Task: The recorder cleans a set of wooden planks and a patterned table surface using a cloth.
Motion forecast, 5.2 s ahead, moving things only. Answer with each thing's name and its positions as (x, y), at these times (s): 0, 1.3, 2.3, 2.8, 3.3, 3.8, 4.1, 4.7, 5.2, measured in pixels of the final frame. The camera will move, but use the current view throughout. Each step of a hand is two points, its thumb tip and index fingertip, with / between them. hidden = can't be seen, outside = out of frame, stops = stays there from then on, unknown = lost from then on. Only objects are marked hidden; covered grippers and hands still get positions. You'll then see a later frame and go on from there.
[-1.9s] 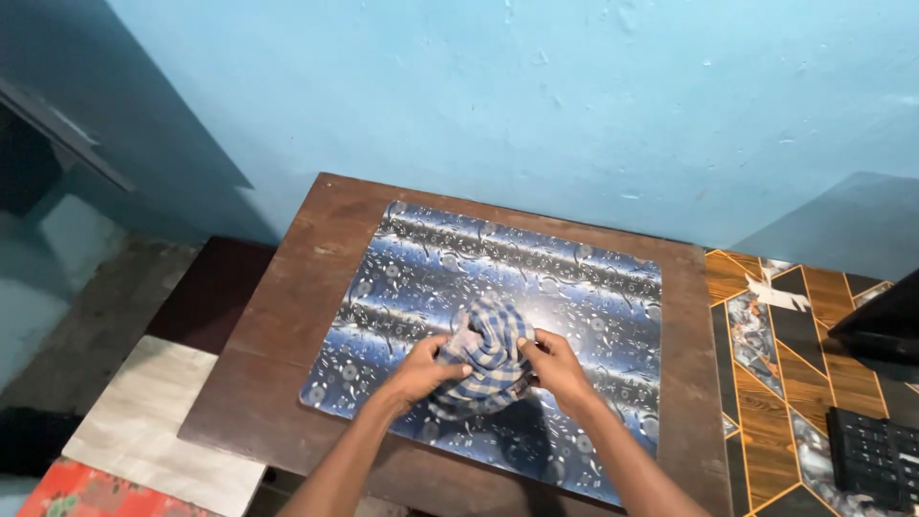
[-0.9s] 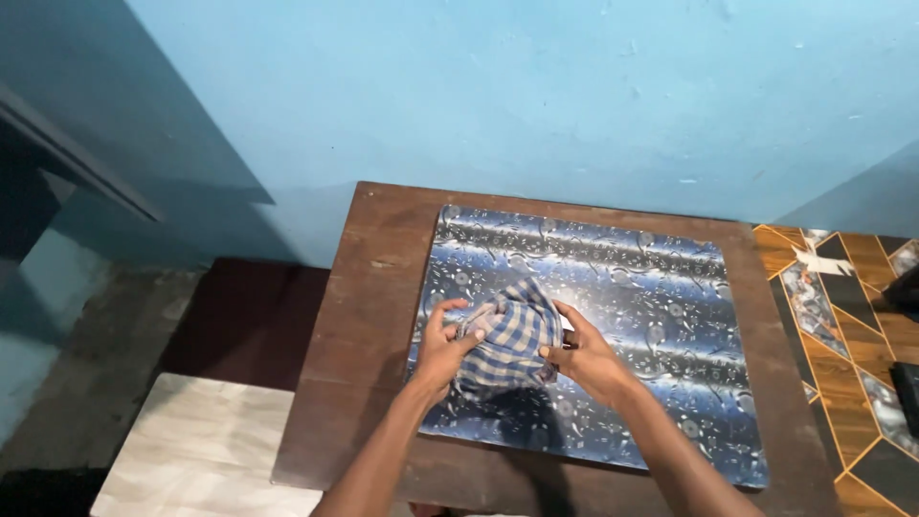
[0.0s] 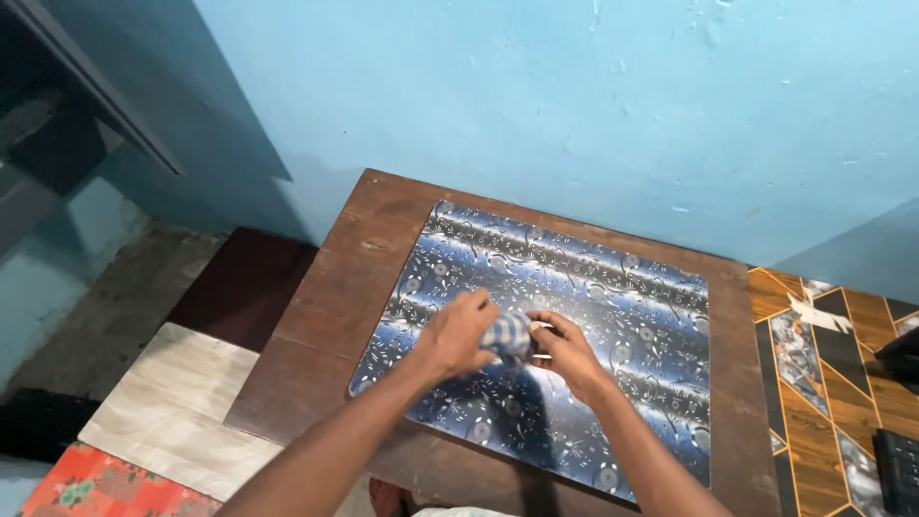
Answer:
blue and white checkered cloth: (505, 336) (394, 296) (374, 345) (396, 345) (404, 344) (413, 360) (368, 338) (407, 341) (383, 333)
left hand: (486, 356)/(489, 319) (423, 313)/(414, 285) (391, 362)/(382, 330) (404, 361)/(393, 329) (410, 360)/(400, 329) (410, 374)/(405, 339) (405, 357)/(394, 327) (436, 359)/(421, 328) (412, 360)/(408, 326)
right hand: (533, 331)/(523, 316) (536, 404)/(539, 347) (535, 406)/(539, 350) (496, 425)/(506, 369) (508, 420)/(503, 368) stops

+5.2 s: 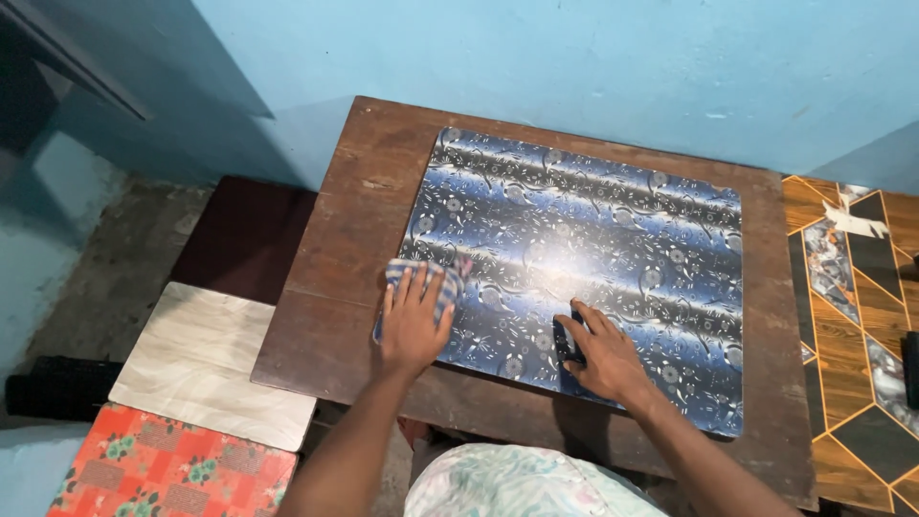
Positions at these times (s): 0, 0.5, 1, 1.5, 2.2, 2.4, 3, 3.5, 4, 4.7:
blue and white checkered cloth: (422, 284) (451, 308) (450, 288) (420, 247) (410, 270) (452, 297) (479, 305) (479, 304) (546, 338) (597, 325)
left hand: (457, 311)/(447, 275) (460, 337)/(459, 296) (465, 313)/(451, 275) (448, 276)/(440, 238) (432, 300)/(428, 263) (470, 329)/(463, 287) (510, 327)/(488, 293) (515, 334)/(500, 294) (552, 373)/(553, 329) (605, 352)/(600, 308)
right hand: (570, 369)/(561, 317) (567, 367)/(556, 312) (565, 361)/(554, 312) (554, 360)/(553, 319) (547, 364)/(556, 321) (555, 366)/(561, 323) (625, 395)/(646, 339) (628, 392)/(651, 338) (639, 394)/(657, 336) (649, 394)/(655, 333)

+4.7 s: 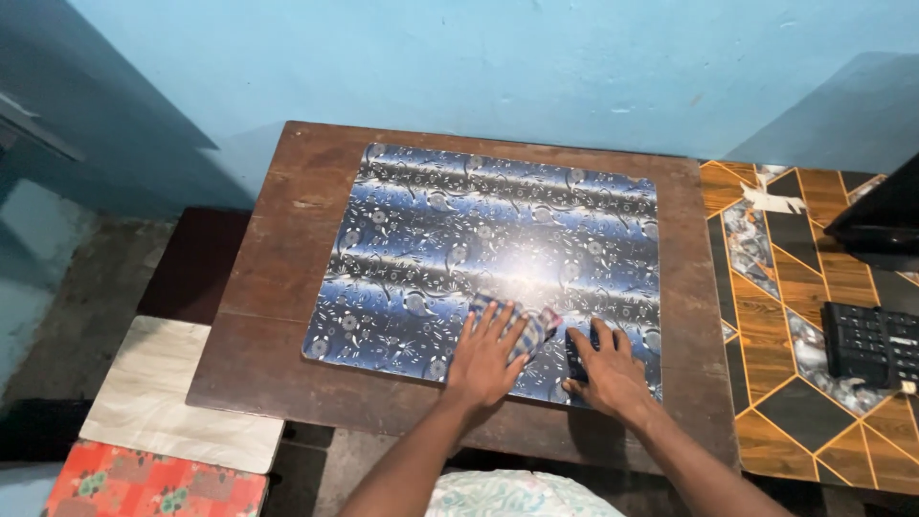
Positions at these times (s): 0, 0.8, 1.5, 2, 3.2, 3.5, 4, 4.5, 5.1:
blue and white checkered cloth: (513, 325) (421, 268) (375, 252) (361, 233) (451, 263) (391, 199) (470, 243) (381, 224) (494, 316)
left hand: (521, 350)/(516, 308) (434, 289)/(420, 257) (392, 272)/(381, 241) (392, 255)/(385, 224) (447, 288)/(458, 255) (408, 225)/(409, 196) (474, 265)/(480, 234) (408, 251)/(405, 218) (481, 312)/(469, 272)
right hand: (567, 387)/(571, 328) (486, 333)/(503, 277) (481, 341)/(504, 276) (479, 342)/(503, 277) (480, 349)/(509, 280) (480, 349)/(509, 280) (484, 349)/(514, 279) (487, 349)/(514, 278) (520, 323)/(535, 305)

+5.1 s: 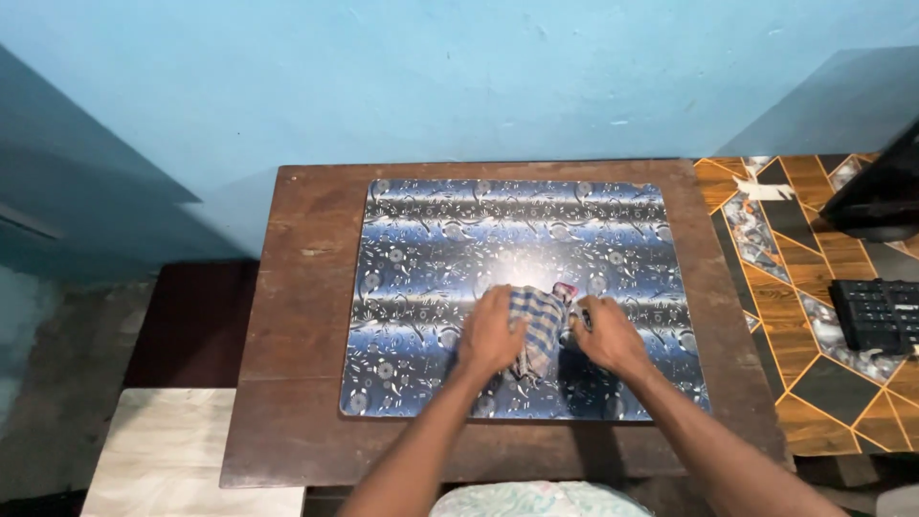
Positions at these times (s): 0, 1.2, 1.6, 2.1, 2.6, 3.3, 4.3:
blue and white checkered cloth: (536, 327) (563, 363) (667, 323) (609, 384) (654, 351) (661, 359) (579, 375)
left hand: (522, 325)/(503, 288) (497, 395)/(469, 309) (530, 397)/(485, 319) stops
right hand: (565, 331)/(573, 311) (571, 396)/(561, 361) (645, 354)/(647, 320) (616, 420)/(603, 384) (645, 380)/(642, 347) (655, 387)/(651, 354) (591, 409)/(576, 373)

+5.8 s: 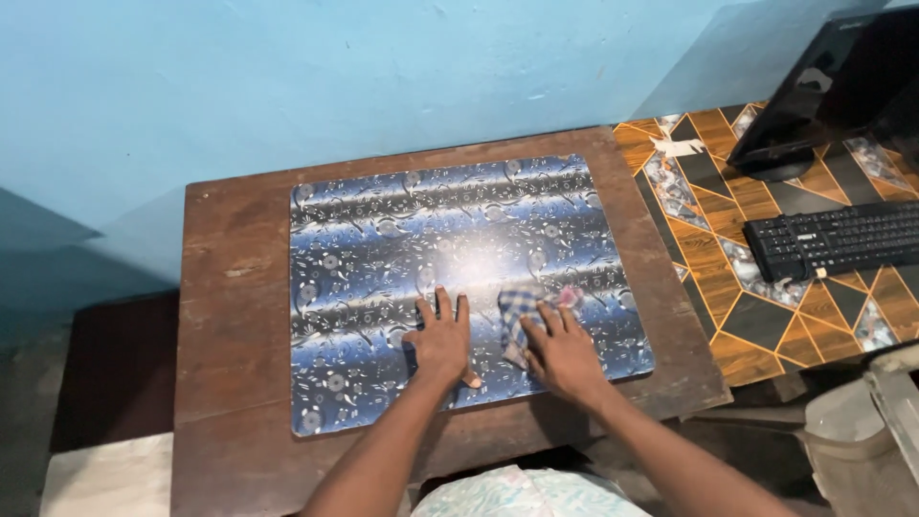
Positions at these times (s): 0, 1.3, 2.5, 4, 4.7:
blue and white checkered cloth: (531, 317) (606, 244) (582, 274) (588, 253) (591, 253)
left hand: (479, 388)/(460, 292) (515, 372)/(472, 281) stops
right hand: (536, 350)/(536, 312) (606, 272)/(593, 246) (592, 304)/(576, 279) (596, 283)/(581, 257) (599, 280)/(585, 255)

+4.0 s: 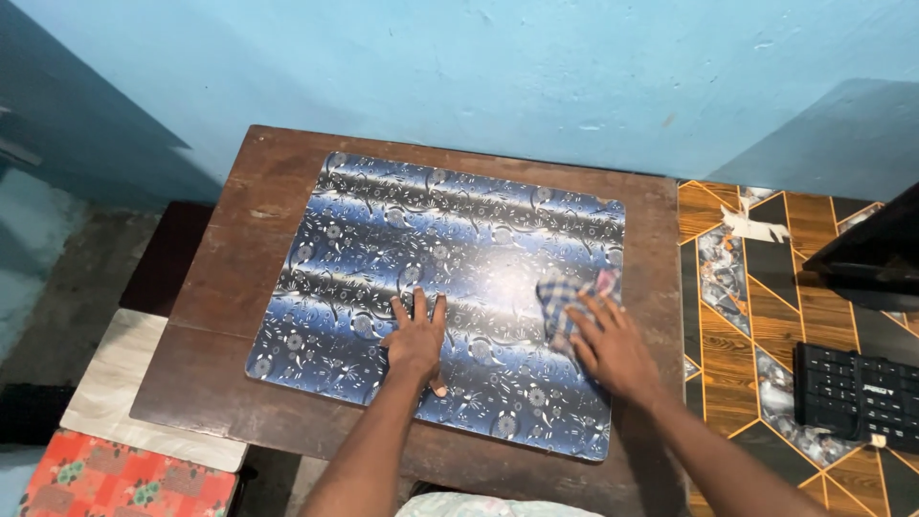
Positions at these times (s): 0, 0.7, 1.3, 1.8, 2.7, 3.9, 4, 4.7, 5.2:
blue and white checkered cloth: (573, 307) (575, 308) (539, 282) (596, 229) (549, 271) (538, 313) (540, 300) (517, 327) (472, 281)
left hand: (438, 393)/(438, 291) (438, 393)/(440, 293) (440, 395)/(439, 293) (442, 396)/(441, 293) (441, 396)/(440, 294) (433, 376)/(428, 292) (424, 354)/(418, 286) (366, 333)/(370, 246) (360, 337)/(367, 248)
right hand: (569, 341)/(565, 309) (572, 340)/(569, 308) (544, 313)/(541, 281) (577, 247)/(580, 222) (539, 306)/(538, 273) (523, 348)/(530, 314) (517, 327)/(530, 297) (494, 363)/(512, 323) (454, 311)/(477, 278)

